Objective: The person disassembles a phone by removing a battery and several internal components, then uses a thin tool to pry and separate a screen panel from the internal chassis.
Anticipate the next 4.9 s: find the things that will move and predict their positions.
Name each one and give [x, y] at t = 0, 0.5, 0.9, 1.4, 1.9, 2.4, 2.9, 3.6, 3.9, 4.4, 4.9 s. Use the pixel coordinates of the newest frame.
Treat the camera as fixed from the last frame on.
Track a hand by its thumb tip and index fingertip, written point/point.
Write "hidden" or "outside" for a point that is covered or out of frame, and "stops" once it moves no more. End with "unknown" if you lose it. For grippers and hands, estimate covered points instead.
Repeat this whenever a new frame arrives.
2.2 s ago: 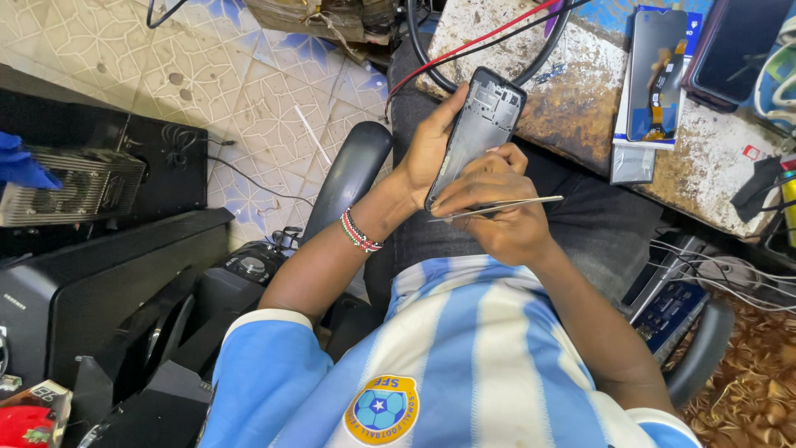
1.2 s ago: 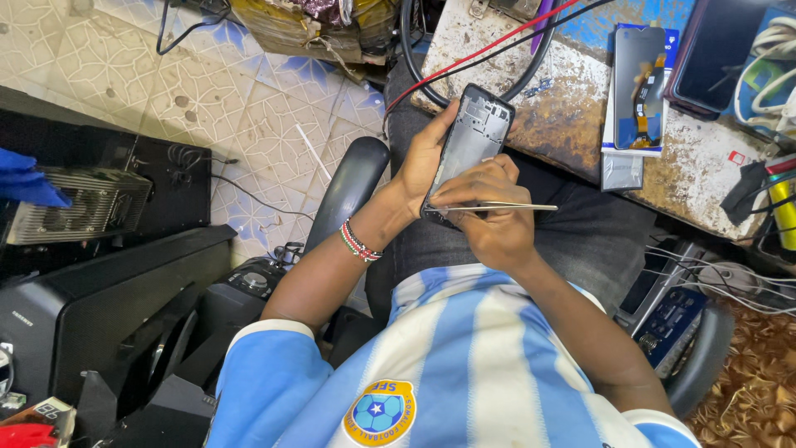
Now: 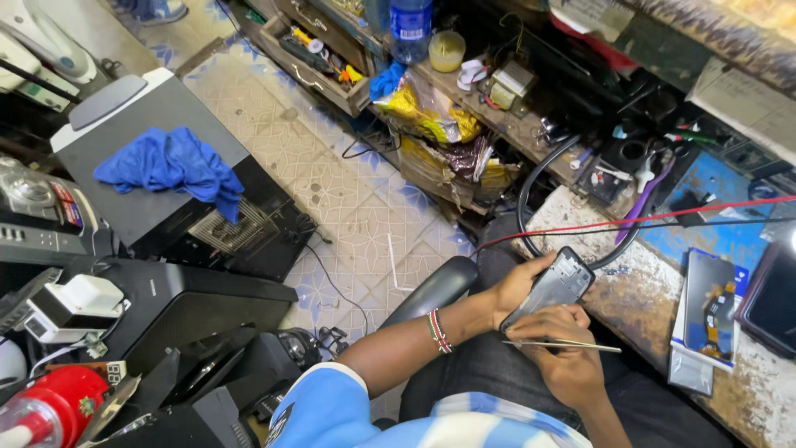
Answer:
black and grey phone chassis: [547, 294] [547, 297] [544, 302] [548, 300] [549, 307] [559, 308] [582, 397] [552, 331] [559, 340] [563, 342] [558, 336]
metal tweezers: [563, 345] [561, 345] [563, 347] [562, 349] [620, 363] [624, 395] [705, 427] [655, 347] [683, 371] [684, 389] [658, 379]
left hand: [557, 253]/[585, 287] [558, 256]/[565, 292] [554, 260]/[584, 295] [557, 260]/[587, 299] [556, 255]/[593, 309] [587, 335]/[584, 275] [598, 329]/[634, 391] [546, 258]/[607, 310] [562, 266]/[615, 327] [568, 271]/[625, 328] [563, 268]/[618, 321]
right hand: [514, 340]/[511, 337] [511, 334]/[510, 332] [517, 335]/[514, 332] [511, 341]/[510, 340] [569, 348]/[564, 340] [589, 353]/[576, 359] [648, 377]/[631, 381] [649, 330]/[624, 322] [645, 346]/[637, 340] [645, 363]/[642, 350] [628, 355]/[627, 343]

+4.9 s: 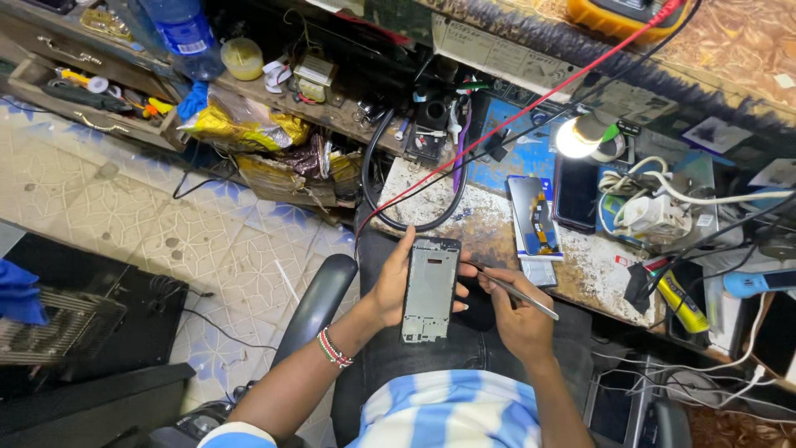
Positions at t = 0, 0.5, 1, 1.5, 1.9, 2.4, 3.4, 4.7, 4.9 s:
metal tweezers: [514, 290] [515, 286] [515, 288] [520, 291] [517, 291] [492, 293] [473, 297] [479, 283] [479, 280]
left hand: [412, 228]/[471, 256] [417, 228]/[473, 263] [414, 222]/[467, 255] [416, 221]/[469, 254] [412, 220]/[464, 251] [388, 231]/[463, 232] [392, 241]/[452, 239] [386, 238]/[450, 229] [395, 245]/[450, 235]
right hand: [488, 280]/[484, 271] [488, 283]/[483, 277] [489, 271]/[473, 269] [479, 273]/[477, 261] [482, 272]/[488, 275] [462, 271]/[472, 277] [453, 266]/[464, 273] [466, 257]/[463, 248] [445, 256]/[459, 239]

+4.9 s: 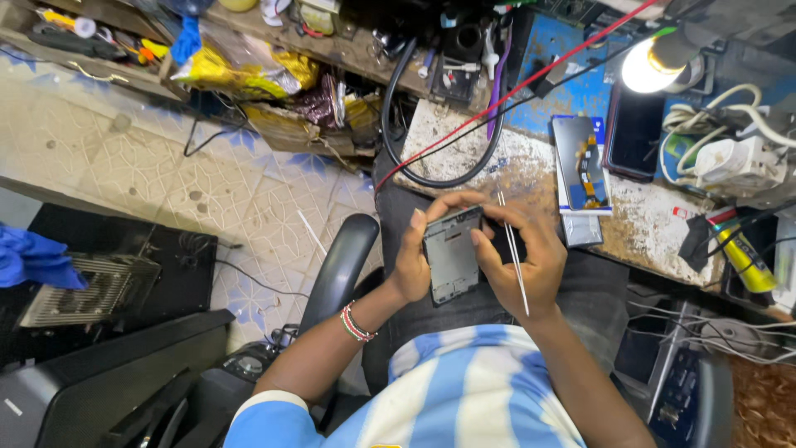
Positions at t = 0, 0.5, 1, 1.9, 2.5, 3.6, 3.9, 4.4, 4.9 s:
metal tweezers: [514, 253] [510, 259] [518, 263] [518, 252] [527, 253] [488, 265] [494, 263] [497, 262] [513, 258]
left hand: [416, 213]/[479, 198] [428, 213]/[480, 206] [435, 210]/[474, 202] [419, 181]/[484, 200] [418, 180]/[482, 203] [410, 199]/[484, 202] [409, 201]/[483, 200] [410, 200]/[480, 199] [414, 211]/[487, 210]
right hand: [474, 226]/[490, 206] [489, 217]/[490, 215] [506, 224]/[503, 225] [495, 235]/[504, 216] [505, 232]/[501, 218] [473, 246]/[468, 226] [481, 238]/[473, 220] [483, 234]/[475, 215] [494, 233]/[485, 217]

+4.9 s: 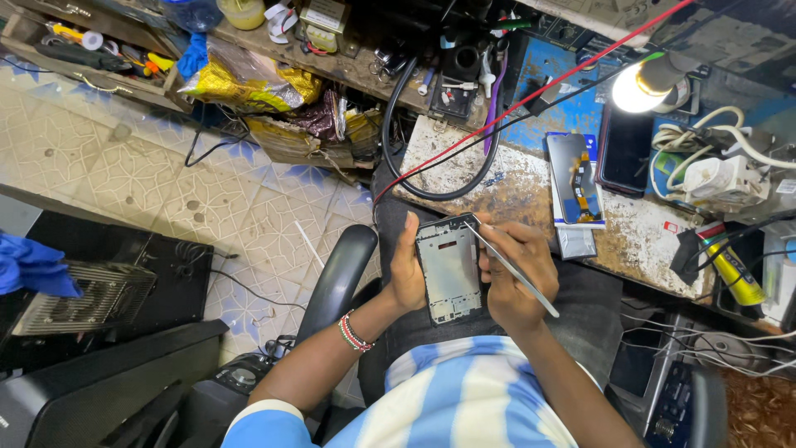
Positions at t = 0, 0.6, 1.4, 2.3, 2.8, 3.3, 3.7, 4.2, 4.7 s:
metal tweezers: [511, 269] [518, 267] [502, 260] [507, 259] [516, 269] [527, 261] [525, 264] [526, 276] [485, 277]
left hand: [414, 222]/[486, 222] [415, 227]/[488, 231] [430, 224]/[490, 225] [442, 217]/[484, 226] [413, 205]/[478, 211] [421, 191]/[486, 210] [417, 192]/[482, 212] [413, 218]/[466, 219] [398, 226]/[464, 221]
right hand: [492, 244]/[484, 228] [493, 241]/[485, 233] [488, 225]/[492, 220] [501, 222]/[504, 227] [500, 246]/[499, 228] [498, 241]/[500, 226] [498, 246]/[497, 232] [490, 258]/[484, 243] [460, 254]/[474, 256]

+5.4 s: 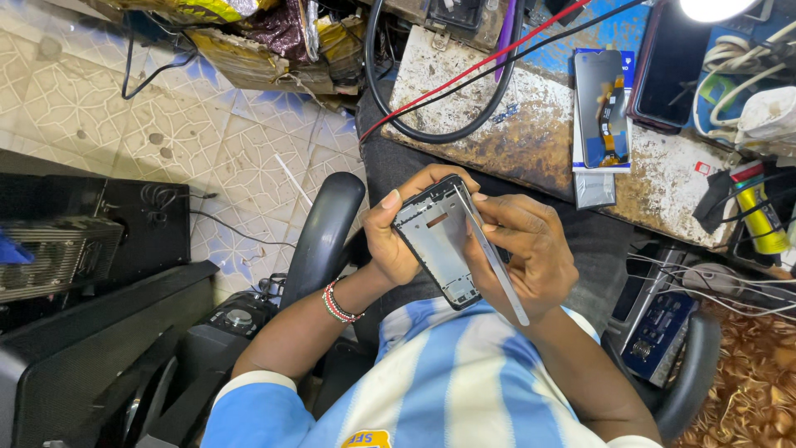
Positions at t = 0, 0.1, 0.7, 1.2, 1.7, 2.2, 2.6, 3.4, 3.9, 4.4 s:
black and grey phone chassis: [445, 243] [447, 244] [450, 264] [453, 259] [456, 260] [456, 265] [451, 265] [443, 273] [435, 256] [433, 244]
metal tweezers: [491, 254] [492, 252] [510, 246] [572, 239] [538, 261] [522, 259] [528, 260] [510, 263] [490, 274] [472, 273]
left hand: [398, 191]/[476, 182] [401, 192]/[478, 186] [428, 187]/[486, 204] [426, 171]/[502, 197] [421, 169]/[503, 213] [430, 171]/[500, 207] [440, 177]/[503, 222] [448, 191]/[485, 224] [443, 170]/[472, 210] [436, 150]/[462, 192]
right hand: [469, 213]/[480, 227] [469, 214]/[480, 225] [465, 221]/[480, 226] [513, 215]/[546, 217] [491, 236]/[509, 229] [488, 226]/[491, 224] [480, 227]/[491, 226] [455, 247]/[459, 237] [436, 259]/[435, 258] [421, 266]/[421, 259]

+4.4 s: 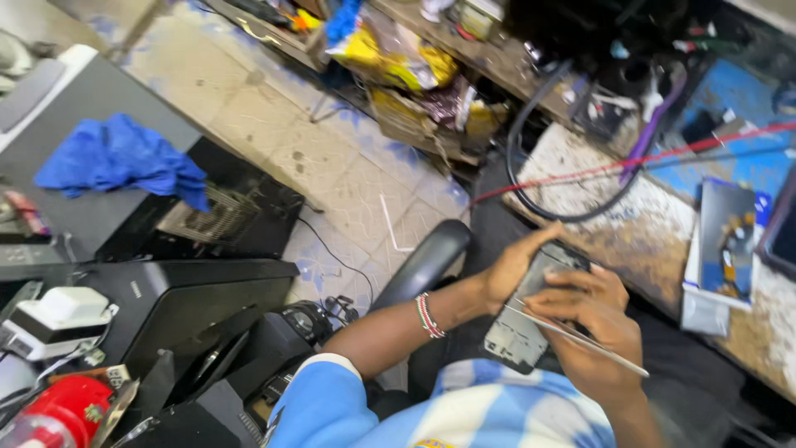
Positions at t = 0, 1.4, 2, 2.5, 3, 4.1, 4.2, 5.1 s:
black and grey phone chassis: [535, 307] [549, 291] [545, 281] stops
metal tweezers: [578, 339] [583, 328] [570, 332] [559, 345] [549, 349] [551, 345] stops
left hand: [561, 228]/[578, 269] [555, 231]/[583, 259] [548, 217]/[601, 251] [550, 223]/[597, 258] [551, 222]/[602, 259] [552, 224]/[589, 262] [549, 223]/[589, 261] [549, 223]/[595, 258]
right hand: [530, 316]/[531, 311] [546, 294]/[547, 294] [524, 303]/[527, 299] [514, 309]/[520, 314] [509, 332]/[501, 331] [508, 335]/[503, 335] stops

